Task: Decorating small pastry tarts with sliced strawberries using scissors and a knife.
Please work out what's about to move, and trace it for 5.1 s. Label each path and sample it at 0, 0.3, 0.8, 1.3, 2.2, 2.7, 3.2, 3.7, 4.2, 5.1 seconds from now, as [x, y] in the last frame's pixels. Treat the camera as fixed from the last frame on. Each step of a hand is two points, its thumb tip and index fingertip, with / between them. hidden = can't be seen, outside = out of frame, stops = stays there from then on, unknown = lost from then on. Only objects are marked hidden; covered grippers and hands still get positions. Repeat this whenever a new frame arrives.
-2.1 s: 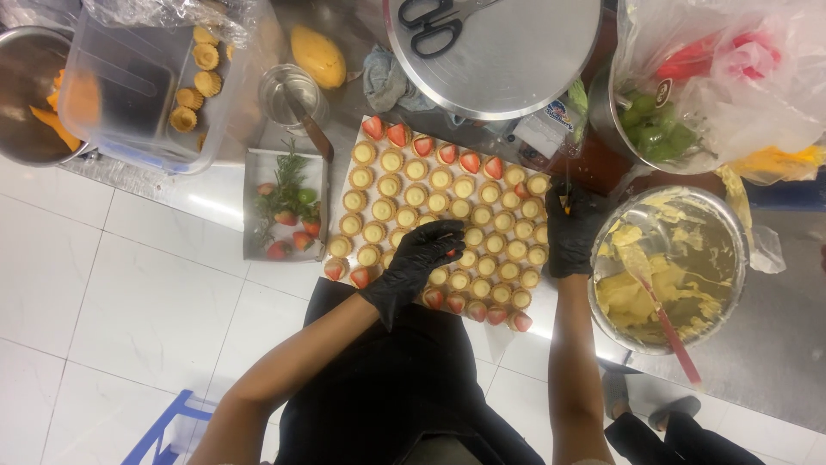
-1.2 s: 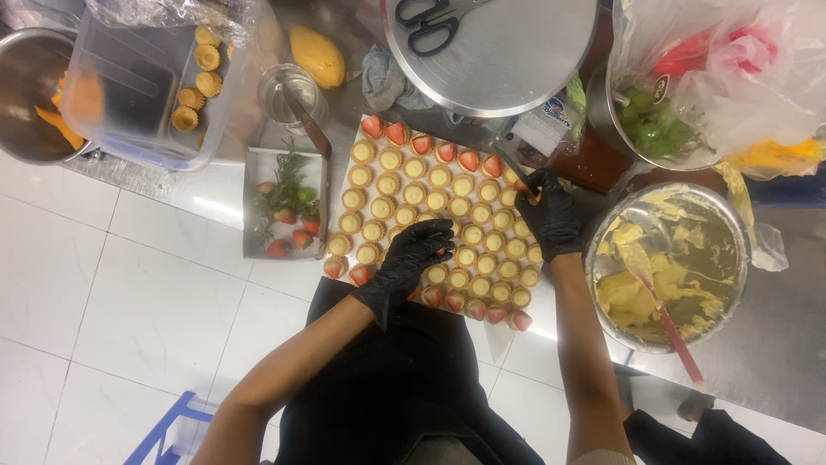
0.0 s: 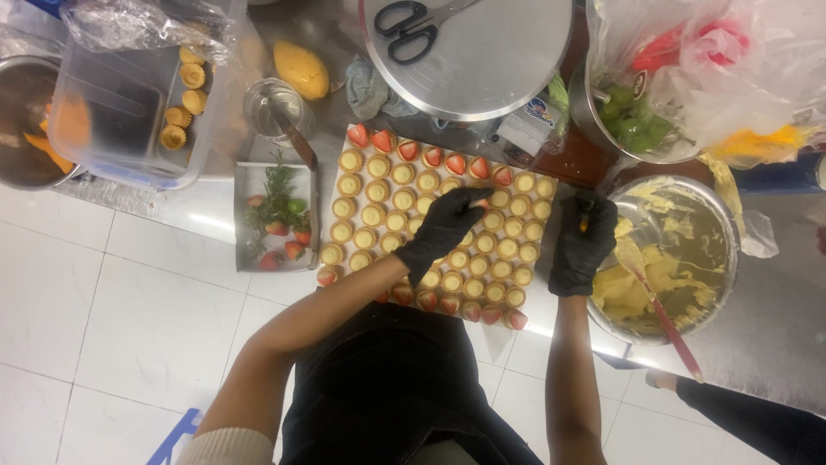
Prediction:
knife with orange handle: [590, 207] [620, 254] [627, 283] [555, 258] [552, 263] [491, 241] [432, 266] [360, 275] [320, 278] [324, 260]
strawberry half: [483, 203] [504, 198] [534, 190] stops
strawberry: [293, 251] [293, 251] [293, 251] [293, 251] [293, 251] [293, 251] [302, 256] [310, 262] [278, 269] [280, 268]
left hand: [485, 209]/[490, 193] [533, 189]/[539, 176] [530, 187]/[532, 177] [495, 187]/[500, 178] [446, 158]/[448, 150] [294, 247]/[296, 241] [333, 261]/[325, 247] [304, 261]/[309, 243] [282, 278]/[281, 247] [279, 272]/[288, 252]
right hand: [565, 205]/[580, 195] [589, 260]/[603, 250] [600, 284]/[615, 274] [542, 266]/[555, 247] [538, 270]/[550, 248] [482, 263]/[487, 237] [427, 284]/[428, 255] [373, 298]/[360, 268] [331, 297]/[311, 258] [322, 262]/[312, 231]

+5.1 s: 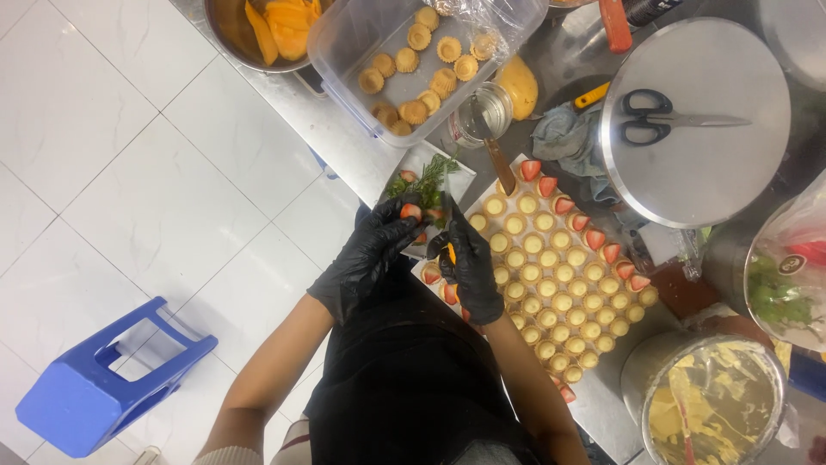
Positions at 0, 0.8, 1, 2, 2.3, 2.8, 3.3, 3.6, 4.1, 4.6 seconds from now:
knife with orange handle: [449, 229] [442, 239] [446, 242] [584, 314] [608, 343] [689, 430] [691, 429] [678, 422] [615, 357] [580, 320]
strawberry: [410, 213] [433, 220] [443, 225] [552, 304] [585, 313] [613, 300] [637, 289] [649, 284] stops
left hand: [414, 217]/[423, 203] [430, 228]/[433, 208] [432, 225]/[442, 207] [486, 276]/[497, 242] [575, 312]/[585, 305] [644, 279]/[647, 275] [648, 268]/[661, 265] [654, 259]/[659, 252] [502, 224]/[499, 215] [453, 222]/[453, 212]
right hand: [452, 230]/[450, 197] [438, 243]/[449, 200] [453, 239]/[449, 203] [552, 310]/[564, 295] [588, 336]/[599, 317] [659, 414]/[670, 399] [661, 416]/[674, 404] [648, 411]/[659, 395] [601, 360]/[601, 334] [558, 349]/[560, 320]

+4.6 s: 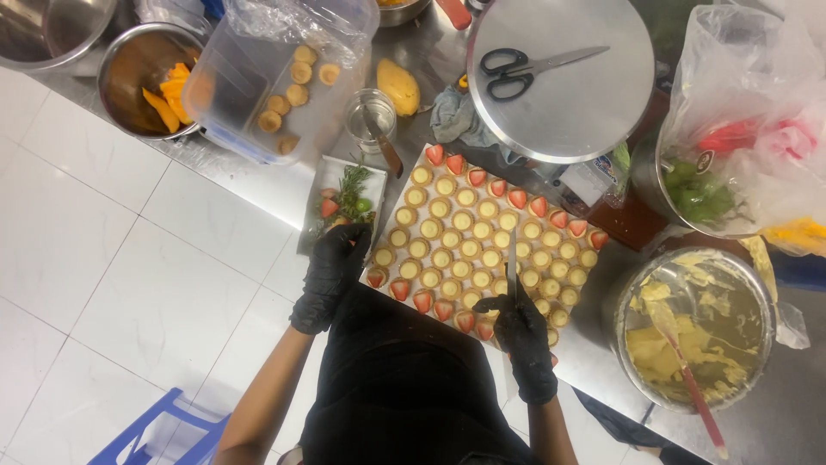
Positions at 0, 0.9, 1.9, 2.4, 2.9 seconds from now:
knife with orange handle: [512, 282] [593, 333] [635, 381] [639, 378] [629, 374]
left hand: [366, 235]/[366, 226] [699, 209]/[742, 197] [706, 165]/[732, 161] [708, 186]/[705, 185] [693, 169]/[688, 165]
right hand: [502, 316]/[495, 289] [564, 347]/[566, 318] [609, 383]/[610, 356] [621, 382]/[613, 354] [605, 380]/[604, 355]

